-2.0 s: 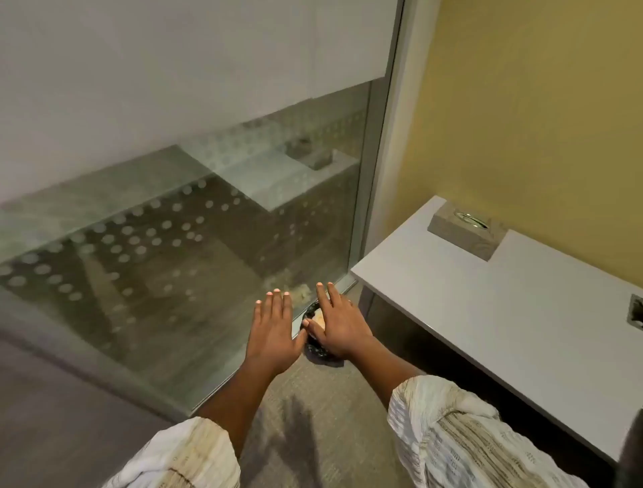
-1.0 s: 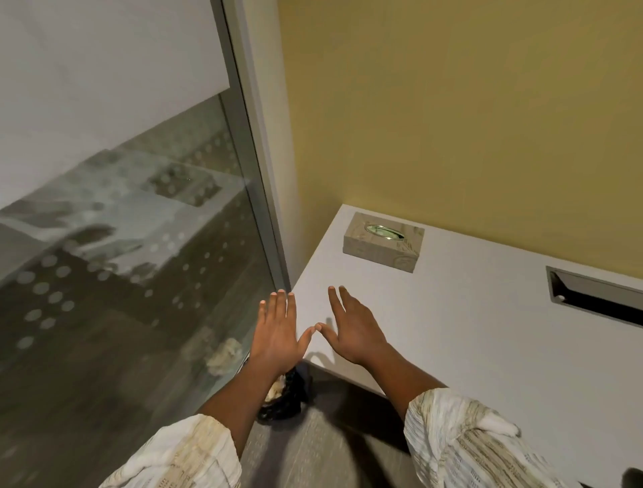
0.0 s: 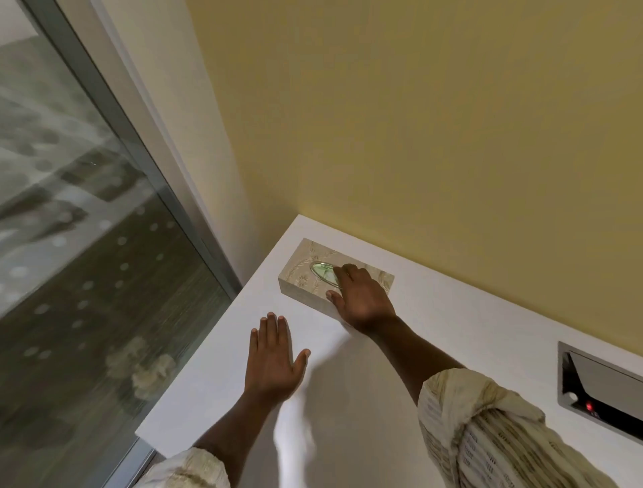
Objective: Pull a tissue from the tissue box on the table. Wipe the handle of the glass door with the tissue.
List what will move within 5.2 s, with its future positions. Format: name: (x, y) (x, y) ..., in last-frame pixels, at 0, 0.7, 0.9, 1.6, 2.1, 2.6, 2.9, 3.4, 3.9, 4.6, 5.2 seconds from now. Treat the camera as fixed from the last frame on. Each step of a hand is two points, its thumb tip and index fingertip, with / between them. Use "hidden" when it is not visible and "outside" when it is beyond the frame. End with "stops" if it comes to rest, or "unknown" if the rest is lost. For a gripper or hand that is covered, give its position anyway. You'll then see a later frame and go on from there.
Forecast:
white tissue: hidden hidden hidden (330, 266) (326, 255) (303, 256) (275, 278) (171, 313) outside outside hidden
left hand: (306, 346)/(280, 315) (306, 336)/(284, 305) (306, 335)/(284, 305) (304, 335)/(283, 308) (303, 335)/(283, 310) (282, 304)/(270, 297) (254, 263)/(261, 270) (150, 301)/(158, 303) outside outside unknown
right hand: (331, 292)/(336, 271) (335, 272)/(332, 272) (333, 269)/(330, 270) (337, 257)/(333, 259) (333, 242)/(334, 247) (316, 244)/(317, 251) (288, 262)/(285, 264) (195, 301)/(191, 302) outside outside unknown

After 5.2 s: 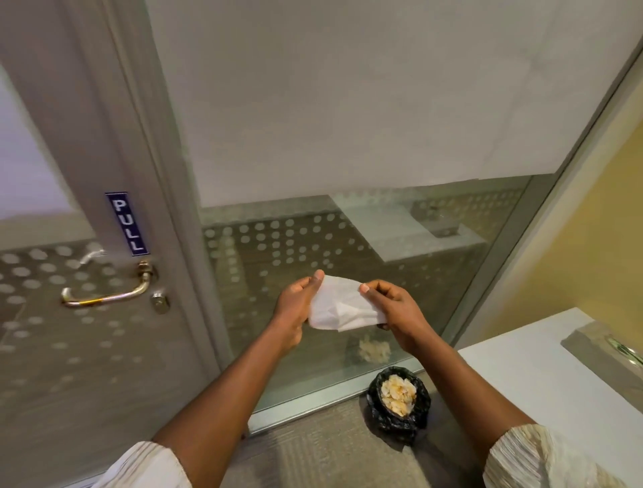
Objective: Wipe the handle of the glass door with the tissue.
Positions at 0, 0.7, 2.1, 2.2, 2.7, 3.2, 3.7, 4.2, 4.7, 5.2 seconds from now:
white tissue: (343, 305) (191, 318) (86, 300) (76, 300) (75, 297) (63, 300) (55, 304) (61, 300) (52, 301) (67, 312)
left hand: (322, 272)/(328, 282) (150, 297)/(146, 306) (12, 287)/(22, 272) (22, 272)/(26, 259) (56, 221)/(65, 187) (62, 221)/(65, 186) stops
right hand: (360, 286)/(359, 297) (227, 309)/(221, 303) (145, 269)/(144, 267) (111, 271)/(116, 265) (53, 305)/(86, 302) (45, 294)/(65, 294) (51, 302)/(85, 311) (49, 292)/(69, 309) (63, 307)/(57, 286) (39, 299)/(87, 311)

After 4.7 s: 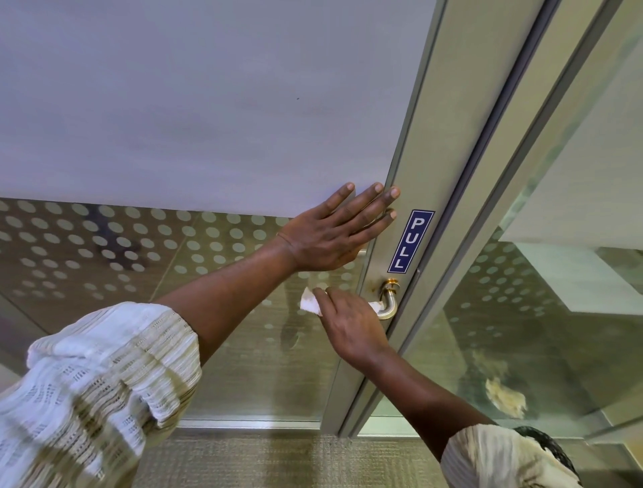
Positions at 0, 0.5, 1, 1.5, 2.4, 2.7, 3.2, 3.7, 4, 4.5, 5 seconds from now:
white tissue: (314, 302) (335, 321) (328, 305) (313, 290) (329, 303) (337, 301) (343, 320) (318, 301) (333, 309) (383, 311) (394, 295)
left hand: (359, 232)/(389, 200) (359, 231)/(388, 199) (360, 232)/(388, 201) (358, 230)/(388, 199) (368, 243)/(394, 204) (364, 238)/(393, 202) stops
right hand: (322, 311)/(321, 288) (314, 302)/(351, 325) (322, 317)/(344, 315) (320, 291)/(321, 292) (319, 306)/(337, 307) (326, 291)/(326, 291) (346, 321)/(355, 312) (322, 290)/(325, 297) (327, 317)/(326, 289) (398, 321)/(389, 302) (411, 281)/(410, 274)

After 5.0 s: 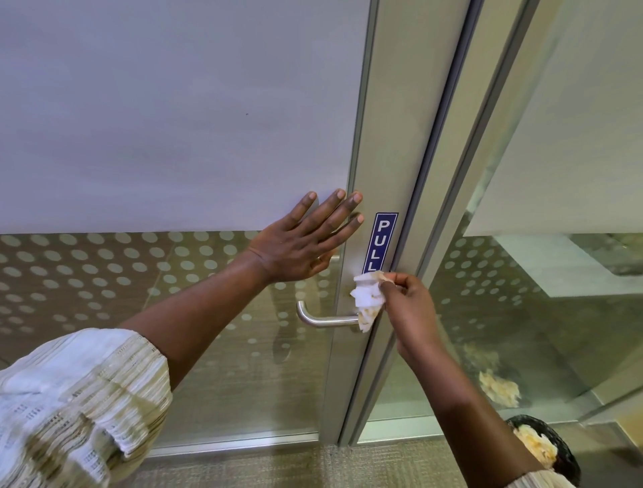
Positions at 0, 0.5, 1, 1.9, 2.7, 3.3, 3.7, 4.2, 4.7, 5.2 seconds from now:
white tissue: (369, 298) (362, 292) (361, 296) (348, 291) (355, 306) (370, 298) (359, 305) (367, 307) (358, 296) (362, 301)
right hand: (384, 282)/(383, 276) (363, 305)/(354, 287) (372, 292)/(361, 283) (327, 321)/(345, 287) (364, 349)/(354, 321) (377, 291)/(377, 285) (362, 300)/(362, 302) (368, 308)/(362, 297) (364, 289)/(366, 280) (373, 303)/(373, 293)

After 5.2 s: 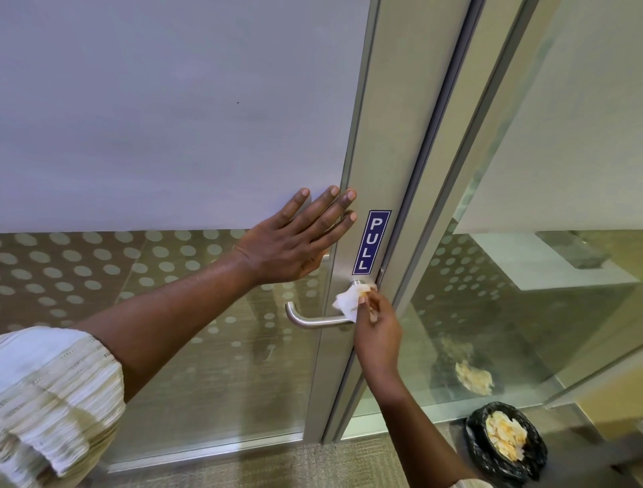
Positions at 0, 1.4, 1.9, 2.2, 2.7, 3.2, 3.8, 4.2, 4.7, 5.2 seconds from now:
white tissue: (353, 300) (347, 302) (288, 301) (284, 309) (364, 302) (360, 305) (349, 317) (292, 306) (327, 323) (360, 291)
right hand: (364, 302)/(363, 292) (354, 297)/(355, 290) (294, 316)/(293, 297) (289, 315)/(295, 302) (373, 301)/(377, 298) (360, 310)/(355, 292) (358, 322)/(350, 312) (294, 324)/(288, 306) (337, 334)/(331, 319) (363, 296)/(360, 281)

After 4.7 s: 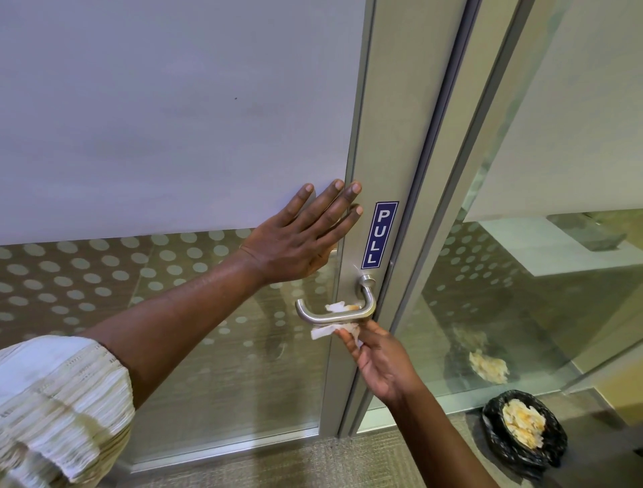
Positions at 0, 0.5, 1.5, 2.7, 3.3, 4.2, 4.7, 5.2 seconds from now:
white tissue: (339, 319) (369, 284) (350, 295) (368, 285) (362, 301) (320, 315) (353, 309) (343, 306)
right hand: (349, 330)/(342, 314) (373, 290)/(369, 274) (354, 300)/(348, 294) (375, 282)/(374, 289) (371, 301)/(364, 294) (321, 327)/(316, 308) (372, 321)/(356, 310) (412, 305)/(346, 300)

